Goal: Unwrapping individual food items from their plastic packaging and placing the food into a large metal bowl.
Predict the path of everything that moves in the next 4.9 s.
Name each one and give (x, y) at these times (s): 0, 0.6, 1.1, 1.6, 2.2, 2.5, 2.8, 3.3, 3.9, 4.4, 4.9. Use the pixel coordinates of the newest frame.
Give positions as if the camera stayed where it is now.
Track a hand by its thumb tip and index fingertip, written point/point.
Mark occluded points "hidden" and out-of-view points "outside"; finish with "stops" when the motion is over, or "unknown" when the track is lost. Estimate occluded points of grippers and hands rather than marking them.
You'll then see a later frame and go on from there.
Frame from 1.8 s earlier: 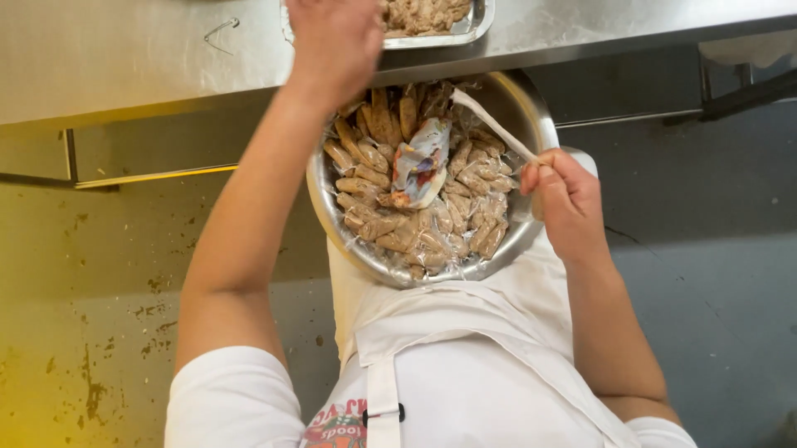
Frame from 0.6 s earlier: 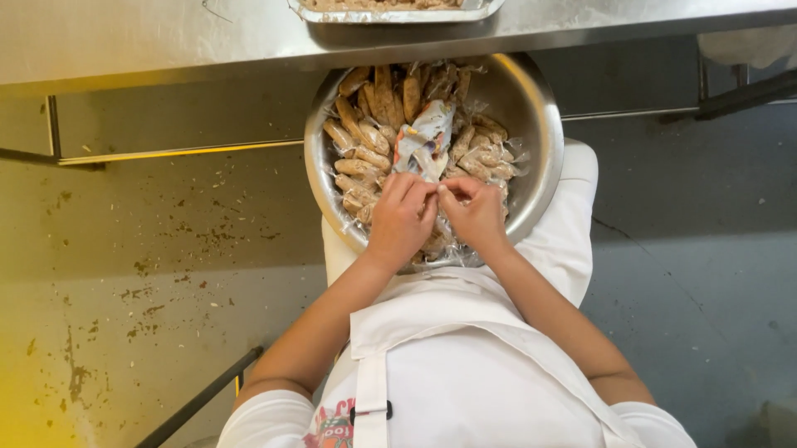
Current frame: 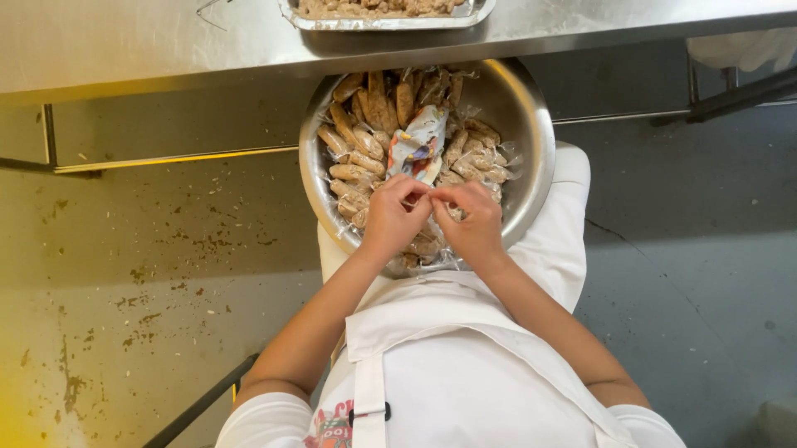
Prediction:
patterned white cloth: (418, 144) (463, 149) (447, 136) (419, 120) stops
plastic-wrapped sausage: (436, 205) (483, 193) (462, 150) hidden hidden hidden hidden hidden hidden hidden hidden
plastic-wrapped sausage: hidden hidden hidden hidden (424, 209) (425, 215) (430, 201) (531, 182) (482, 175) (413, 170) (403, 182)
left hand: (432, 197)/(433, 195) (452, 156)/(452, 138) (453, 119)/(451, 92) unknown
right hand: (437, 200)/(433, 196) (482, 163)/(476, 163) (476, 138)/(469, 141) (431, 194)/(435, 197) (421, 170)/(411, 176) (419, 190)/(409, 198) (423, 181)/(418, 194) (522, 169)/(510, 181) (476, 170)/(466, 175) (421, 144)/(415, 150) (418, 162)/(416, 166)

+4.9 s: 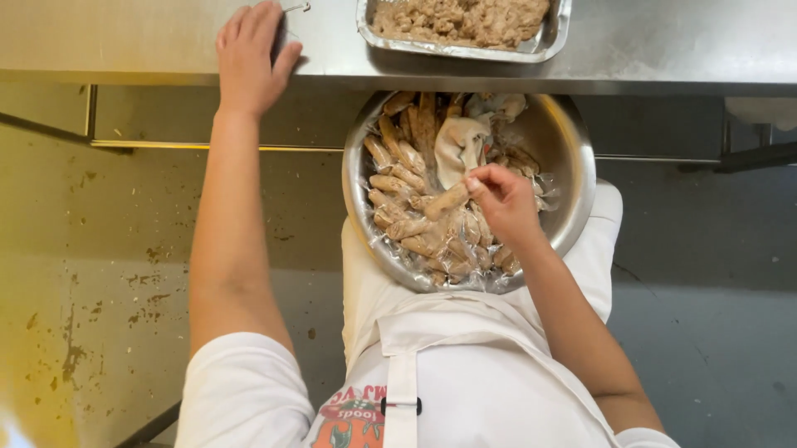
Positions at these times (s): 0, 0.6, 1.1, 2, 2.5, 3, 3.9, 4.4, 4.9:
patterned white cloth: (466, 139) (466, 139) (466, 139) (466, 139) (473, 148) (517, 163) (495, 144) stops
open safety pin: (294, 9) hidden hidden (277, 33) stops
plastic-wrapped sausage: (448, 200) (456, 187) (483, 198) (475, 228) (495, 214) (485, 213) hidden hidden hidden
plastic-wrapped sausage: hidden hidden hidden hidden hidden hidden hidden (449, 199) (459, 231)
left hand: (299, 46)/(280, 9) (440, 168)/(447, 167) outside (473, 218)/(473, 214) (454, 138)/(450, 135) (514, 153)/(520, 155) (426, 215)/(426, 200) (458, 234)/(457, 236) (469, 182)/(478, 198)
right hand: (466, 184)/(463, 186) (475, 163)/(471, 168) (507, 191)/(507, 185) (477, 219)/(477, 213) (500, 190)/(491, 194) (508, 192)/(498, 187) (435, 240)/(437, 239) (475, 194)/(455, 194) (463, 206)/(453, 208)

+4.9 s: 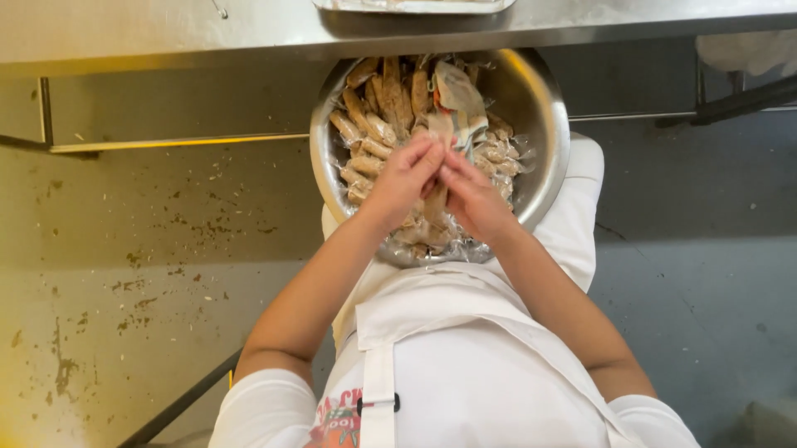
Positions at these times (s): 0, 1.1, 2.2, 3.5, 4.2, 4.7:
plastic-wrapped sausage: (436, 197) (496, 163) (448, 191) (486, 174) (496, 161) (477, 189)
left hand: (440, 143)/(451, 159) (459, 142)/(460, 132) (444, 157)/(451, 165) (486, 144)/(490, 141) (496, 152)/(501, 151) (497, 161)/(501, 161)
right hand: (438, 171)/(428, 174) (483, 152)/(475, 159) (448, 171)/(447, 164) (495, 164)/(484, 163) (505, 157)/(494, 146) (490, 177)/(481, 182)

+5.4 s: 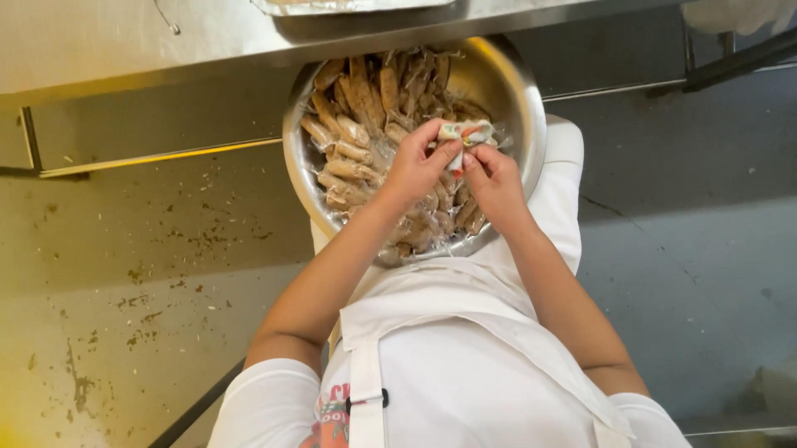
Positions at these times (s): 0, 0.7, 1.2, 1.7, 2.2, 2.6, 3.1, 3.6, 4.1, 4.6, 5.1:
patterned white cloth: (461, 139) (442, 91) (442, 91) (442, 91) (442, 91) (442, 91) (442, 91) (442, 91) (442, 91) (442, 91) (460, 92)
plastic-wrapped sausage: (456, 174) (323, 23) hidden hidden hidden hidden hidden hidden hidden hidden hidden
plastic-wrapped sausage: hidden hidden (392, 112) (397, 198) (410, 184) (522, 148) (458, 146) (420, 175) (426, 186) (446, 189) (482, 166)
left hand: (464, 140)/(465, 131) (360, 140)/(368, 108) (356, 160)/(351, 132) (351, 101)/(370, 129) (375, 180)/(393, 158) (360, 55)/(377, 72) (411, 140)/(386, 74) (418, 151)/(427, 165) (427, 184)/(426, 182) (446, 177)/(446, 174) (446, 125)/(450, 120)
right hand: (468, 156)/(461, 164) (393, 112)/(382, 113) (389, 96)/(384, 95) (395, 168)/(387, 181) (402, 167)/(400, 179) (516, 127)/(502, 134) (442, 132)/(444, 145) (426, 162)/(425, 156) (436, 173)/(430, 163) (454, 175)/(446, 166) (487, 140)/(482, 136)

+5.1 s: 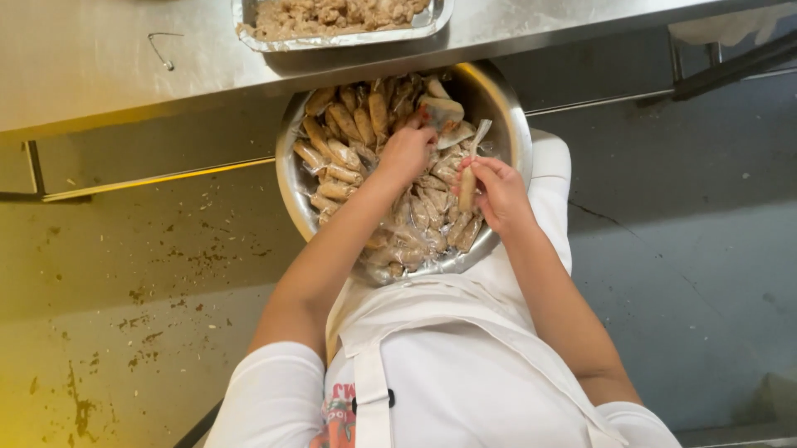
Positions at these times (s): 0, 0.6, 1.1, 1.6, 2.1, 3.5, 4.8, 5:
patterned white cloth: (442, 117) (476, 146) (455, 126) stops
plastic-wrapped sausage: hidden hidden hidden (385, 164) (389, 186) (401, 225) (453, 175) (392, 147)
left hand: (431, 148)/(435, 143) (476, 143)/(470, 145) outside (337, 159)/(330, 158) (381, 183)/(381, 181) (353, 139)/(362, 128) (423, 165)/(404, 112) (403, 172)/(418, 185)
right hand: (471, 162)/(466, 159) (472, 172)/(470, 179) (401, 151)/(406, 137) (389, 162)/(382, 159) (406, 191)/(384, 153) (399, 200)/(387, 204) (439, 161)/(442, 168) (421, 130)/(417, 133)

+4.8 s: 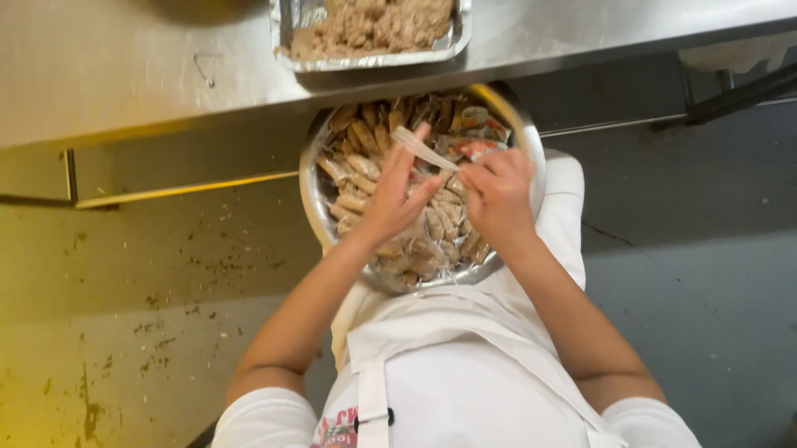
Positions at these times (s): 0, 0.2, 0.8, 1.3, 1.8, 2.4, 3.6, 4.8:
patterned white cloth: (482, 131) (482, 131) (482, 131) (482, 131) (482, 131) (482, 131) (490, 152) (470, 169)
open safety pin: (203, 67) (203, 67) (203, 67) (302, 133) (264, 95) (223, 53) (223, 53) hidden
plastic-wrapped sausage: (474, 188) (418, 159) (399, 218) (407, 178) (404, 185) (427, 222) (490, 217) hidden
left hand: (446, 177)/(430, 128) (427, 183)/(441, 195) (209, 80)/(183, 48) (286, 127)/(295, 120) (372, 162)/(386, 148) (421, 218)/(421, 213) (481, 173)/(488, 158) unknown
right hand: (461, 174)/(463, 180) (445, 145)/(441, 147) (418, 201)/(414, 198) (433, 164)/(429, 168) (426, 171)/(426, 175) (431, 207)/(431, 203) (498, 192)/(488, 192) (405, 178)/(388, 158)

